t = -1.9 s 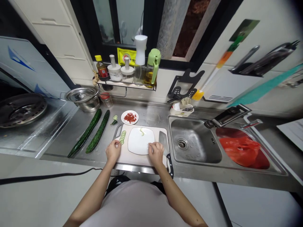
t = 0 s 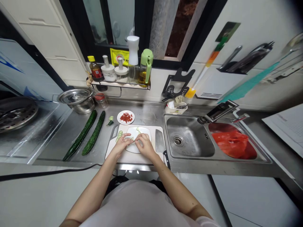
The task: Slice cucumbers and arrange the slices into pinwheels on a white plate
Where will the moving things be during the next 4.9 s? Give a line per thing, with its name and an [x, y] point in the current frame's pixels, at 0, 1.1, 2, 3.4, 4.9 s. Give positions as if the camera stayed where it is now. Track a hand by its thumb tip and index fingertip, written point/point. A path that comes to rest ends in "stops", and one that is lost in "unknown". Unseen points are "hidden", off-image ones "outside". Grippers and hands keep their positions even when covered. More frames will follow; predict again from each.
thin cucumber slice: [134, 141] [133, 140] [135, 137] [139, 130] [139, 131]
left hand: [133, 140]/[131, 135] [134, 138]/[130, 131] [135, 137]/[134, 132] [136, 131]/[136, 130] [138, 130]/[136, 131]
right hand: [136, 141]/[135, 142] [135, 139]/[135, 141] [138, 137]/[138, 138] [140, 129]/[140, 129] [142, 129]/[143, 129]

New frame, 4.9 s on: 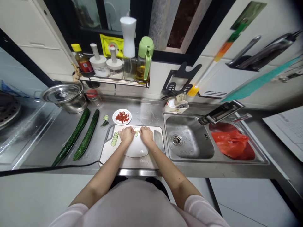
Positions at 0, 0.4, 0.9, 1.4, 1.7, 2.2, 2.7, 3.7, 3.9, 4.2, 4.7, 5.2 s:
thin cucumber slice: [113, 144] [113, 144] [113, 144] [113, 144] [113, 144] [113, 144] [113, 144] [113, 143] [117, 144] [124, 145] [132, 146] [133, 146]
left hand: [134, 131]/[133, 132] [134, 131]/[133, 132] [135, 131]/[133, 132] [135, 131]/[133, 132] [135, 131]/[134, 132] [132, 138]/[131, 140] [121, 146]/[119, 148] [112, 144]/[111, 144] unknown
right hand: [140, 131]/[141, 130] [140, 131]/[141, 130] [139, 132]/[141, 133] [139, 134]/[141, 134] [142, 135]/[143, 136] [144, 140]/[144, 142] [147, 144]/[146, 147] [149, 147]/[148, 149] [149, 146]/[147, 149] [141, 144]/[140, 145] [134, 144]/[134, 146] [135, 145]/[133, 145]

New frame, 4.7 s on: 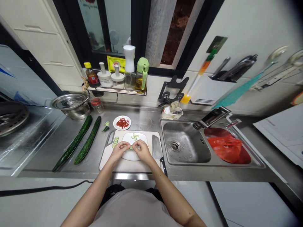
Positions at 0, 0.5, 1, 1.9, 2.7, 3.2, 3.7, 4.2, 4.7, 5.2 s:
thin cucumber slice: [131, 148] [132, 147] [132, 146] [131, 146] [132, 146] [135, 150] [139, 148] [140, 147] [141, 148] [142, 147]
left hand: [131, 145]/[129, 145] [131, 145]/[131, 142] [131, 145]/[130, 141] [132, 144]/[128, 139] [132, 144]/[128, 140] [136, 147]/[134, 143] [137, 148]/[139, 145] [138, 147]/[139, 146] [139, 147]/[139, 146] [141, 145]/[141, 145]
right hand: [134, 145]/[133, 147] [134, 146]/[132, 147] [133, 147]/[132, 147] [133, 146]/[132, 148] [133, 145]/[133, 148] [138, 148]/[137, 151] [141, 148]/[141, 150] [142, 152]/[140, 151] [141, 151]/[142, 151] [143, 150]/[143, 149]

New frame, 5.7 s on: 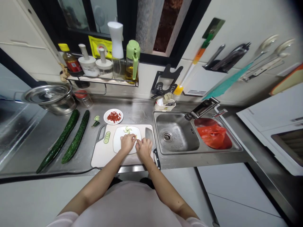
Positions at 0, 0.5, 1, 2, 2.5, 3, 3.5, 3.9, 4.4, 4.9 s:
thin cucumber slice: [106, 141] [106, 141] [106, 141] [106, 141] [106, 141] [106, 141] [106, 141] [106, 141] [106, 140] [110, 137]
left hand: [136, 138]/[135, 138] [136, 137]/[136, 137] [136, 137]/[136, 137] [136, 137]/[136, 137] [136, 137]/[136, 137] [136, 138]/[136, 137] [115, 140]/[115, 138] [105, 141]/[103, 140] [106, 142]/[105, 140] [111, 137]/[108, 135]

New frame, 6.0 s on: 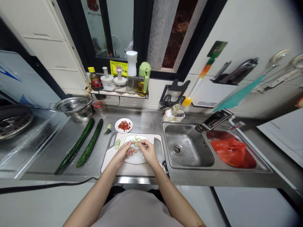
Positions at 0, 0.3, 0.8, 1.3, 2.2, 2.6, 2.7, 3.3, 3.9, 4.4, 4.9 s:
thin cucumber slice: [136, 144] [137, 144] [135, 148] [134, 149] [135, 152] [136, 152] [136, 152] [138, 148] [142, 147] [145, 147] [145, 148]
left hand: [131, 141]/[135, 143] [135, 144]/[136, 141] [135, 146]/[134, 139] [134, 147]/[133, 138] [134, 148]/[133, 138] [134, 149]/[134, 139] [134, 149]/[135, 140] [136, 148]/[134, 145] [140, 147]/[139, 146] [143, 148]/[142, 148] [142, 149]/[142, 149]
right hand: [139, 143]/[138, 143] [139, 145]/[138, 146] [137, 149]/[136, 147] [136, 149]/[136, 152] [137, 149]/[137, 153] [137, 150]/[137, 153] [137, 150]/[137, 153] [140, 147]/[140, 148] [144, 146]/[145, 146] [147, 146]/[147, 147] [147, 147]/[146, 146]

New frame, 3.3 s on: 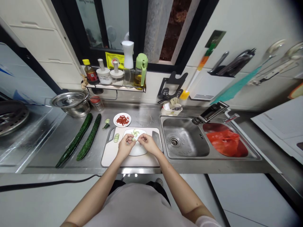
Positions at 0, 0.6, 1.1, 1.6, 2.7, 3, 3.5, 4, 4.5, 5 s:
thin cucumber slice: [136, 140] [141, 139] [143, 140] [143, 140] [146, 141] stops
left hand: [135, 140]/[133, 137] [139, 139]/[138, 139] [141, 141]/[141, 141] [141, 141]/[141, 141] [143, 140]/[143, 140] stops
right hand: [139, 139]/[139, 140] [143, 138]/[143, 138] [146, 139]/[145, 139] [146, 139]/[145, 139] [149, 139]/[149, 139] [149, 140]/[149, 140] [149, 140]/[149, 140] [149, 140]/[149, 140] [155, 144]/[154, 141] [155, 144]/[153, 143]

